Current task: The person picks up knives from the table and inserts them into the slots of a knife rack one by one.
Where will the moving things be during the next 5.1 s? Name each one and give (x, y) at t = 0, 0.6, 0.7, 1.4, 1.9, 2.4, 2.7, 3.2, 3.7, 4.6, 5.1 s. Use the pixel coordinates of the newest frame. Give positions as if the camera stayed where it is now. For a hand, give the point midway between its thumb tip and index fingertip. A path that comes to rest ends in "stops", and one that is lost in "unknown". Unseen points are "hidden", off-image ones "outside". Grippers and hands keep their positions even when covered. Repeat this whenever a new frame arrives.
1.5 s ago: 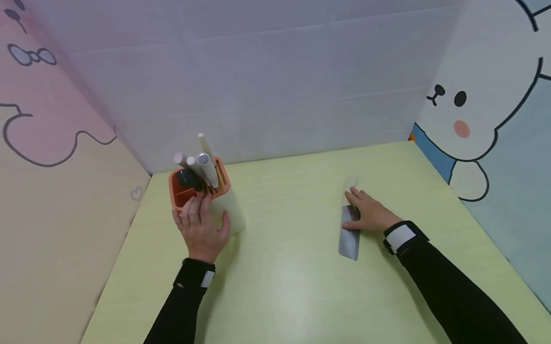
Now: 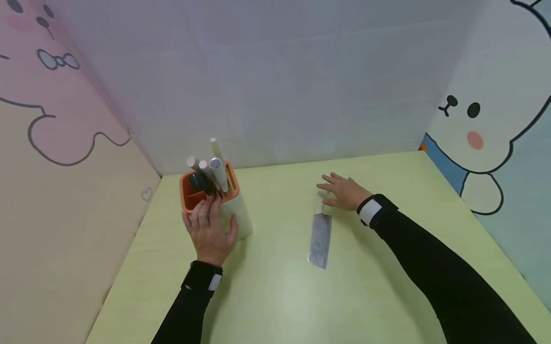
cleaver with a cream handle: (321, 227) (321, 225) (320, 225) (323, 232) (326, 236) (327, 236) (327, 232) (328, 229) (330, 228) (333, 230) (329, 207)
right hand: (320, 194) (318, 201) (320, 200) (344, 215) (355, 225) (358, 225) (357, 218) (360, 210) (358, 213) (359, 215) (355, 188)

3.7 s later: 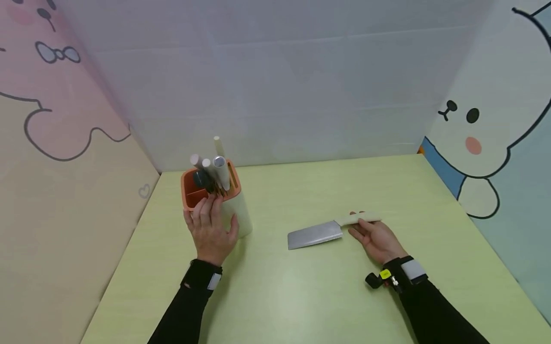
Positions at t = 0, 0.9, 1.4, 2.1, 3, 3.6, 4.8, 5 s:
cleaver with a cream handle: (330, 229) (333, 232) (330, 209) (306, 173) (238, 143) (226, 148) (229, 156) (230, 158)
right hand: (358, 215) (359, 217) (356, 190) (323, 147) (238, 125) (225, 132) (226, 148) (226, 149)

